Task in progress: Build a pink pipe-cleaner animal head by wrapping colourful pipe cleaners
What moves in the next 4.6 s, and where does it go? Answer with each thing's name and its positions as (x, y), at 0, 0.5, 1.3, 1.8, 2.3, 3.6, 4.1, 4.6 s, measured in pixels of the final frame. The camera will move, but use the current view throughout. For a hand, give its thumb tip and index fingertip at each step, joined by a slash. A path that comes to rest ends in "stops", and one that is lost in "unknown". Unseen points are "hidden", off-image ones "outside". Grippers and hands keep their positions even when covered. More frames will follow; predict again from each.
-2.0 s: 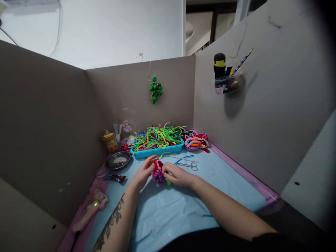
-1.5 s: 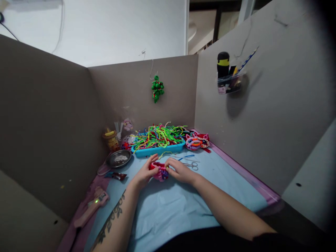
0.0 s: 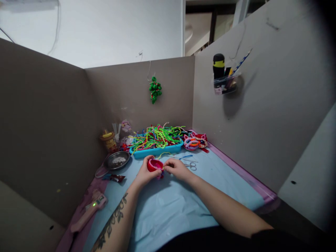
pink pipe-cleaner animal head: (155, 167) (156, 168) (157, 172) (161, 160) (158, 158) (144, 159) stops
coiled lime-green pipe cleaner: hidden hidden hidden (169, 172) (166, 173) (152, 174) (153, 172) (149, 173)
pink hot glue gun: (93, 206) (93, 206) (93, 206) (93, 206) (93, 206) (91, 202) (76, 183) (142, 130)
left hand: (161, 171)/(154, 157) (161, 174)/(156, 159) (159, 168)/(156, 160) (154, 161)/(160, 158) (157, 166)/(153, 153) (147, 160)/(137, 155) (147, 159)/(137, 153) (145, 158)/(135, 153)
right hand: (165, 168)/(164, 169) (163, 172)/(164, 174) (164, 172)/(164, 174) (166, 160)/(166, 161) (164, 164)/(163, 163) (66, 244)/(72, 225) (66, 190)/(63, 199) (141, 147)/(145, 144)

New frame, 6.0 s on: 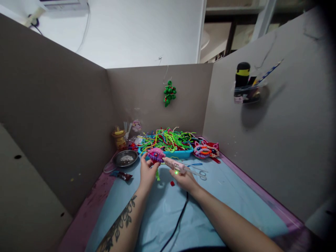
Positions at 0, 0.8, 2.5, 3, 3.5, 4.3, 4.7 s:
pink pipe-cleaner animal head: (156, 155) (156, 155) (160, 158) (160, 158) (160, 158) (160, 160) (166, 163)
coiled lime-green pipe cleaner: (158, 176) (157, 176) (159, 178) (160, 179) (160, 179) (160, 179) (162, 183)
pink hot glue gun: (176, 167) (176, 167) (88, 219) (95, 209) (101, 210) stops
small red fuzzy piece: (172, 183) (172, 183) (172, 183) (172, 183) (172, 179) (173, 172) (175, 166)
left hand: (159, 162)/(149, 153) (159, 162)/(148, 152) (162, 163)/(153, 152) (163, 163)/(153, 152) (162, 161)/(151, 153) (162, 162)/(153, 155) (169, 169)/(161, 155)
right hand: (169, 170)/(165, 160) (170, 170)/(165, 160) (82, 211)/(78, 232) (95, 217)/(95, 210) (153, 175)/(151, 180) (174, 175)/(172, 175) (177, 168)/(175, 167)

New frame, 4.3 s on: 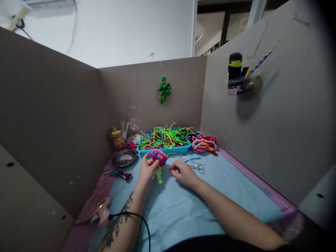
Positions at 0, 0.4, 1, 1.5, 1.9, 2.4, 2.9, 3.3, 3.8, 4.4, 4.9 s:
pink pipe-cleaner animal head: (158, 157) (164, 160) (164, 159) (162, 157) (164, 157) (163, 157) (161, 156) (162, 156) (161, 155) (164, 155) (165, 156)
coiled lime-green pipe cleaner: (159, 176) (161, 180) (160, 182) (162, 176) (163, 177) (163, 176) (163, 176) (164, 176) (164, 175) (168, 173) (172, 169)
small red fuzzy piece: (171, 169) (173, 162) (170, 162) (169, 159) (168, 160) (169, 159) (168, 159) (168, 160) hidden hidden hidden
left hand: (159, 160)/(151, 153) (167, 165)/(159, 153) (166, 165)/(158, 152) (162, 161)/(153, 152) (163, 162)/(155, 153) (162, 161)/(154, 152) (162, 161)/(154, 152) (162, 162)/(155, 151) (159, 160)/(154, 151) (161, 161)/(158, 154) (163, 162)/(159, 155)
right hand: (172, 171)/(171, 171) (174, 164)/(173, 163) (174, 165)/(169, 163) (177, 165)/(172, 158) (172, 168)/(167, 158) (174, 166)/(170, 156) (173, 168)/(168, 158) (172, 169)/(166, 159) (178, 163)/(176, 156) (172, 167)/(168, 159) (171, 165)/(171, 161)

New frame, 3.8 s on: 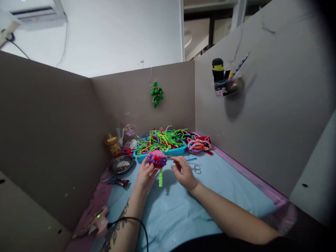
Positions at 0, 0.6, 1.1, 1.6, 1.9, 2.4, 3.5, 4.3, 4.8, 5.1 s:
pink pipe-cleaner animal head: (157, 159) (160, 158) (161, 159) (159, 158) (163, 160) (163, 160) (161, 159) (162, 167) (159, 162) (161, 157)
coiled lime-green pipe cleaner: (161, 178) (164, 177) (168, 172) (170, 169) (174, 173) (181, 165) (174, 165) (168, 156) (166, 153) (173, 156)
left hand: (155, 164)/(150, 155) (156, 165)/(154, 158) (158, 166)/(155, 159) (159, 166)/(154, 157) (162, 167)/(158, 159) (163, 168)/(160, 160) (161, 165)/(153, 157) (152, 163)/(150, 161) (147, 161)/(150, 156) (146, 162)/(148, 155)
right hand: (173, 166)/(171, 159) (167, 170)/(164, 162) (167, 168)/(167, 164) (169, 169)/(168, 163) (167, 169)/(169, 163) (170, 166)/(171, 167) (169, 166)/(170, 167) (165, 175)/(162, 170) (166, 176)/(162, 162) unknown

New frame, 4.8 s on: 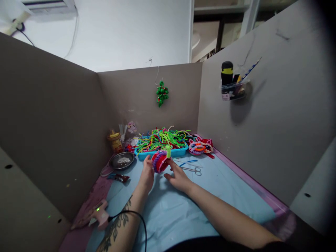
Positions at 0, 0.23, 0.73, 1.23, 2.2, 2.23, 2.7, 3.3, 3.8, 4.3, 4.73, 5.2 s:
pink pipe-cleaner animal head: (160, 161) (163, 156) (170, 153) (154, 160) (157, 164) (157, 164) (160, 166) (154, 164) (153, 163) (159, 166) stops
coiled lime-green pipe cleaner: (169, 152) (175, 156) (191, 166) (173, 169) (166, 171) (166, 171) (167, 173) (171, 166) (169, 166) (165, 170) stops
left hand: (149, 158)/(152, 154) (149, 160)/(150, 153) (160, 164)/(160, 161) (154, 162)/(156, 158) (152, 168)/(152, 158) (152, 168)/(153, 158) (154, 169)/(156, 158) (153, 165)/(154, 159) (151, 165)/(150, 157) (155, 169)/(155, 158) stops

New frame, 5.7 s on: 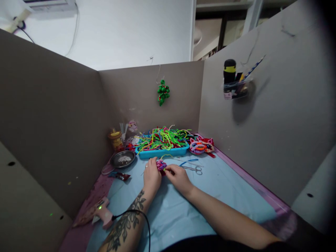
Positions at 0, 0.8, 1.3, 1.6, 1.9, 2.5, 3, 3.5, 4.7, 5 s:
pink pipe-cleaner animal head: (161, 167) (162, 166) (162, 167) (163, 168) (163, 167) (163, 166) (154, 163) (155, 163) (157, 159) (158, 161)
coiled lime-green pipe cleaner: (166, 170) (168, 169) (169, 171) (169, 171) (169, 171) (170, 172) (160, 163) (159, 163) (162, 164) (162, 167)
left hand: (157, 168)/(157, 158) (157, 168)/(158, 158) (159, 169)/(158, 158) (158, 170)/(158, 158) (157, 170)/(158, 158) (158, 169)/(158, 157) (152, 164)/(148, 155) (152, 164)/(148, 155) (154, 163)/(154, 154) (154, 164)/(153, 155)
right hand: (167, 171)/(164, 171) (167, 172)/(166, 171) (168, 171)/(167, 171) (167, 171)/(167, 173) (167, 170)/(167, 172) (167, 170)/(167, 172) (176, 164)/(175, 160) (170, 168)/(169, 165) (171, 162)/(171, 162) (171, 162)/(171, 162)

